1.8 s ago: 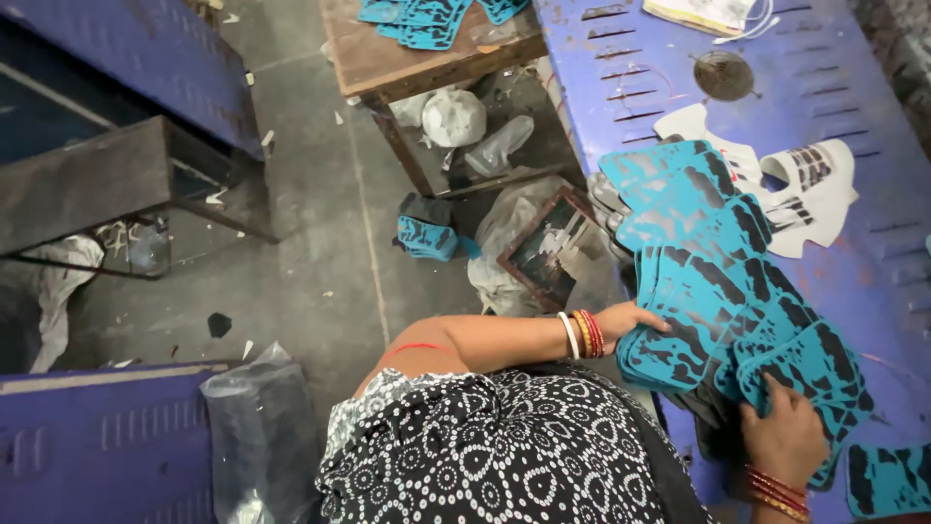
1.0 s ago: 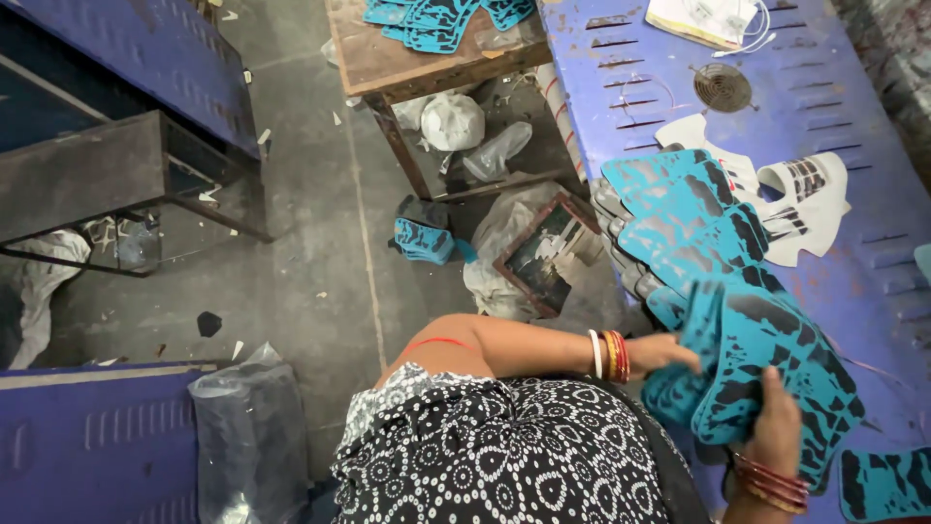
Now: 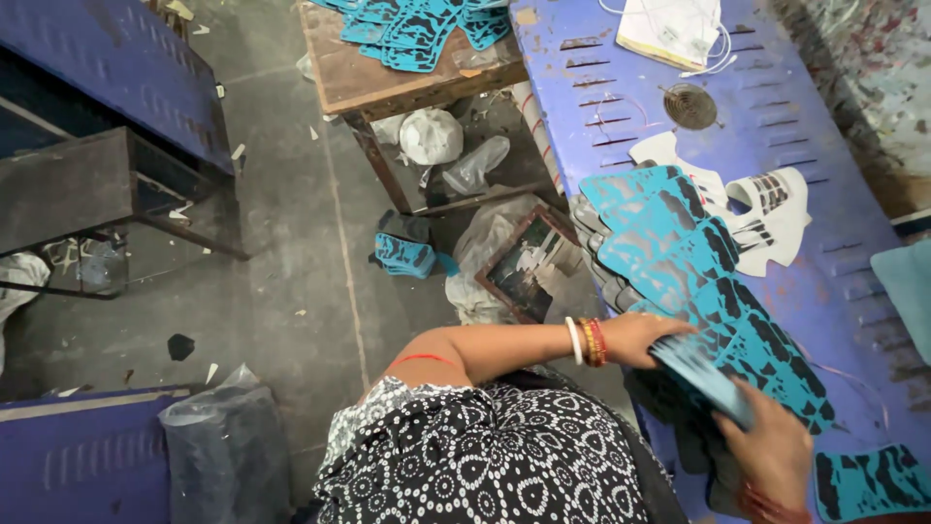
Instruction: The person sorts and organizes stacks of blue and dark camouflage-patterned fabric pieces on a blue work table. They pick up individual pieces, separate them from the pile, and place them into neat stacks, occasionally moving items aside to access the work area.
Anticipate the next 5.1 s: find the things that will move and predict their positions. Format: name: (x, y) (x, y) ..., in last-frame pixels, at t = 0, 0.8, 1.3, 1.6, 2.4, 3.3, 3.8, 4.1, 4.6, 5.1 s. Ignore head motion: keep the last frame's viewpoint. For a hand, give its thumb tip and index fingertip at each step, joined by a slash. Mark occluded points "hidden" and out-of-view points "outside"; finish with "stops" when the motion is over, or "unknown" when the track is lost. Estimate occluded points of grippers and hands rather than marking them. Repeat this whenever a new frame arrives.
first stack of teal camouflage pieces: (701, 381) (717, 369) (705, 359) (717, 380) (700, 429) (682, 439) outside outside outside outside
left hand: (659, 367)/(699, 330) (670, 342)/(696, 311) (658, 333)/(686, 303) (674, 344)/(694, 319) (650, 382)/(680, 364) (629, 386)/(672, 377) (923, 513)/outside outside outside outside
right hand: (719, 416)/(736, 376) (727, 397)/(761, 387) (724, 402)/(758, 380) (735, 414)/(768, 407) (715, 479)/(748, 466) (691, 491)/(729, 481) outside outside outside outside

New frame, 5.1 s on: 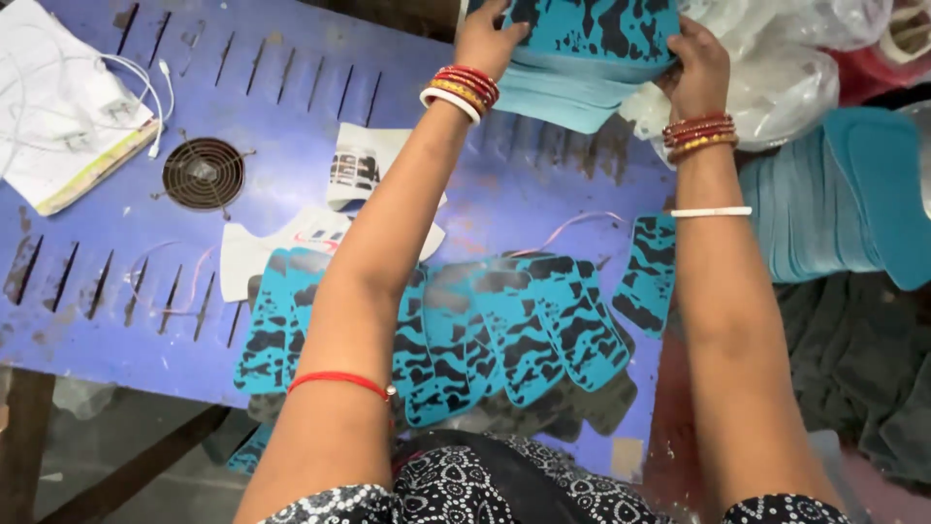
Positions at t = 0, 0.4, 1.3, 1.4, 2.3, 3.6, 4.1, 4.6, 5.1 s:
second stack of teal camouflage pieces: (444, 335) (444, 335) (444, 335) (444, 335) (444, 335) (377, 383) (349, 383) (398, 335) (389, 366)
right hand: (676, 39)/(669, 13) (671, 44)/(662, 22) (720, 131)/(695, 113) (656, 211)/(647, 209) (463, 384)/(453, 362) (388, 449)/(361, 428) (364, 455)/(353, 434) (417, 390)/(406, 385) (416, 409)/(405, 404)

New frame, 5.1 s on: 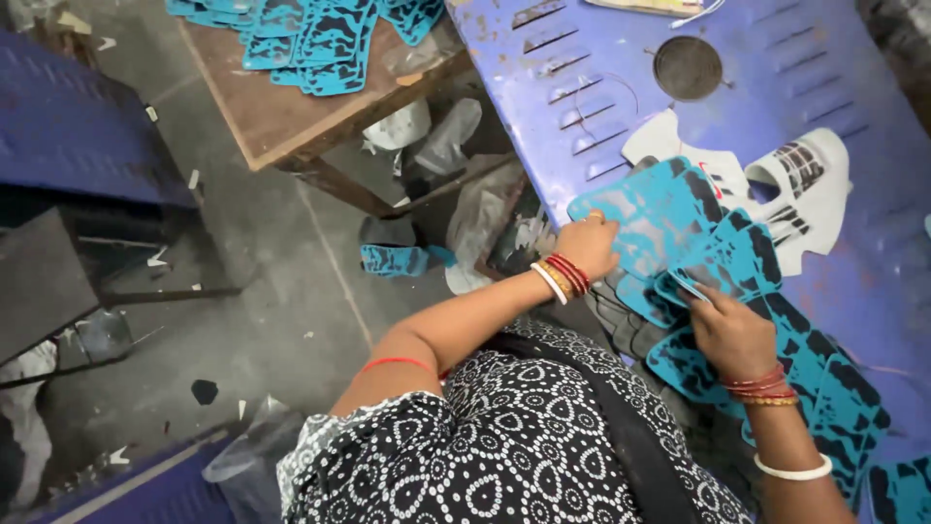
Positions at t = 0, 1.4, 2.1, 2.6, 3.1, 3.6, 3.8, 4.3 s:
second stack of teal camouflage pieces: (720, 262) (714, 245) (669, 180) (758, 205) (752, 310) (867, 363) (737, 306) (765, 301)
left hand: (613, 254)/(609, 234) (604, 241)/(612, 235) (572, 164)/(567, 149) (574, 175)/(581, 163) (634, 307)/(646, 310) (651, 325)/(661, 325) (646, 305)/(658, 303) (664, 243)/(672, 266)
right hand: (695, 308)/(690, 297) (661, 299)/(659, 273) (605, 222)/(615, 192) (749, 211)/(759, 206) (677, 374)/(708, 358) (862, 376)/(857, 373) (704, 381)/(723, 364) unknown

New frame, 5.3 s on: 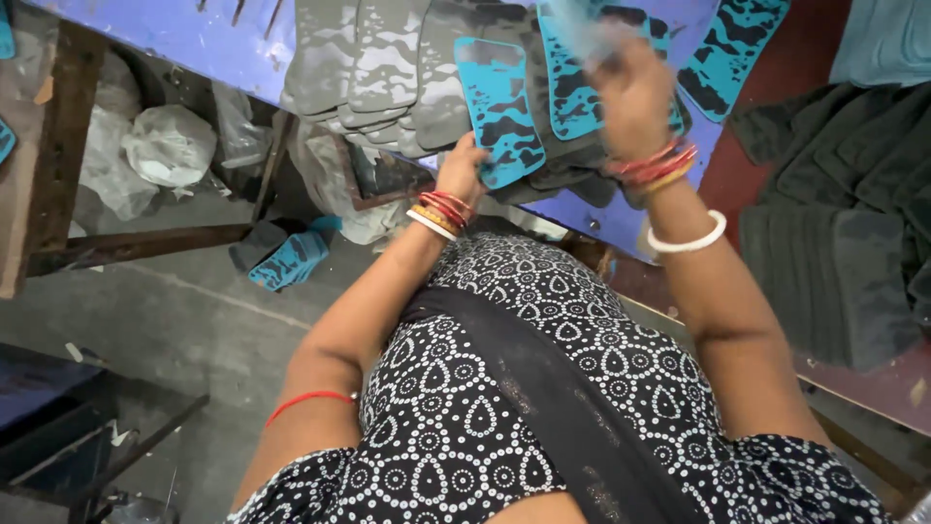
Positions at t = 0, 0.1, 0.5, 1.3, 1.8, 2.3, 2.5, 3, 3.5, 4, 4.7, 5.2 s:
second stack of teal camouflage pieces: (579, 26) (498, 85) (465, 106) (472, 127) (478, 129) (468, 126) (478, 126) (480, 124) (472, 120) (471, 116) (441, 109) (503, 118)
left hand: (483, 149)/(495, 128) (468, 131)/(493, 125) (473, 138)/(465, 115) (479, 144)/(472, 119) (488, 153)/(481, 128) (480, 143)/(481, 124) (483, 149)/(477, 127) (483, 145)/(479, 123) (476, 142)/(471, 119) (474, 137)/(468, 113) (438, 131)/(439, 116) (496, 168)/(485, 127)
right hand: (592, 68)/(592, 40) (547, 144)/(532, 119) (614, 130)/(630, 94) (740, 12)/(732, 18) (528, 116)/(520, 111) (478, 188)/(477, 167) (525, 157)/(525, 120) (553, 147)/(544, 118) (577, 131)/(562, 113) (581, 120)/(567, 98) (556, 102)/(558, 72) (517, 135)/(521, 104)

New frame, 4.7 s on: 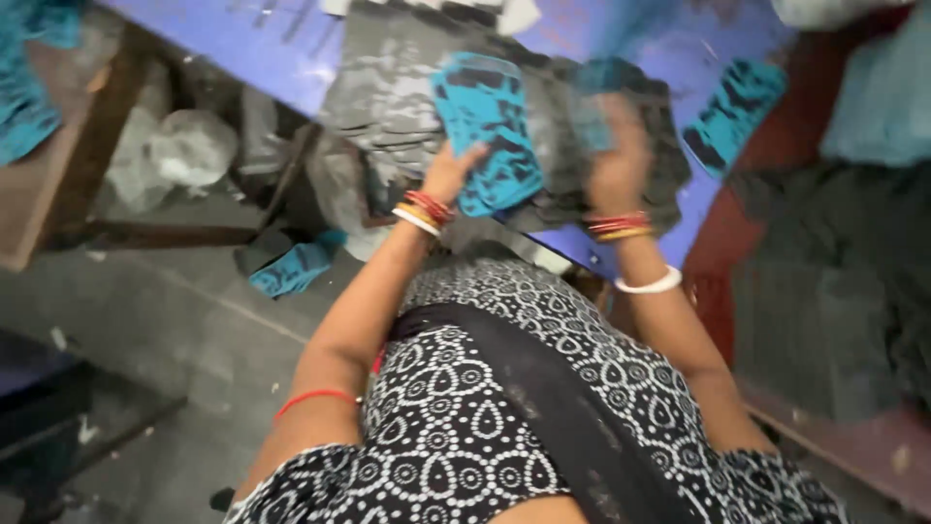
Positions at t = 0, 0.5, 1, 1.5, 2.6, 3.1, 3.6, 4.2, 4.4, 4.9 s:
second stack of teal camouflage pieces: (487, 131) (554, 145) (576, 191) (608, 194) (616, 191) (612, 144) outside outside outside outside
left hand: (483, 151)/(483, 138) (536, 192)/(529, 153) (554, 215)/(549, 128) (548, 195)/(547, 146) (540, 182)/(560, 158) (492, 108)/(495, 73) (421, 133)/(419, 110) (424, 138)/(422, 117) (426, 139)/(424, 120) (416, 134)/(416, 115)
right hand: (602, 139)/(607, 112) (565, 164)/(570, 136) (605, 220)/(602, 183) (639, 226)/(662, 196) (642, 232)/(656, 206) (633, 204)/(643, 167) outside outside outside outside

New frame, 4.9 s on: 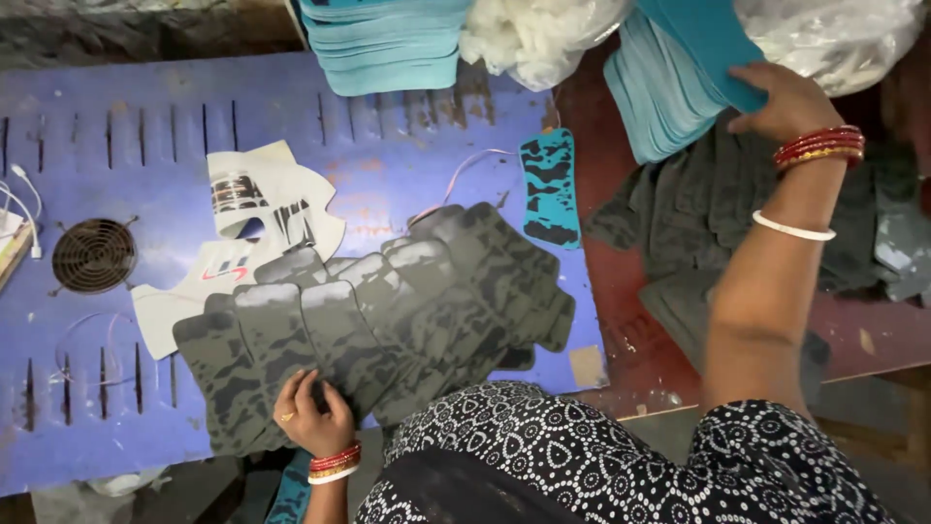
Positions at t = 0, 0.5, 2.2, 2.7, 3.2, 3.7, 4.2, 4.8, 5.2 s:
single teal camouflage piece: (550, 188) (550, 188) hidden (380, 1) hidden hidden hidden hidden hidden
plain teal piece with numbered white back: (706, 44) (726, 42) (654, 58) (654, 58) hidden hidden hidden hidden hidden
bunch of dark camouflage pieces: (509, 265) (509, 265) (509, 265) (509, 265) (509, 265) (463, 275) (478, 244) (439, 265) (386, 324)
left hand: (324, 384)/(313, 373) (326, 390)/(316, 378) (324, 382)/(315, 371) (324, 383)/(316, 372) (316, 379)/(308, 369) (388, 365)/(379, 340) (415, 347)/(404, 317) (413, 365)/(403, 334) (350, 363)/(343, 344)
right hand: (737, 111)/(750, 58) (799, 40)/(808, 23) unknown

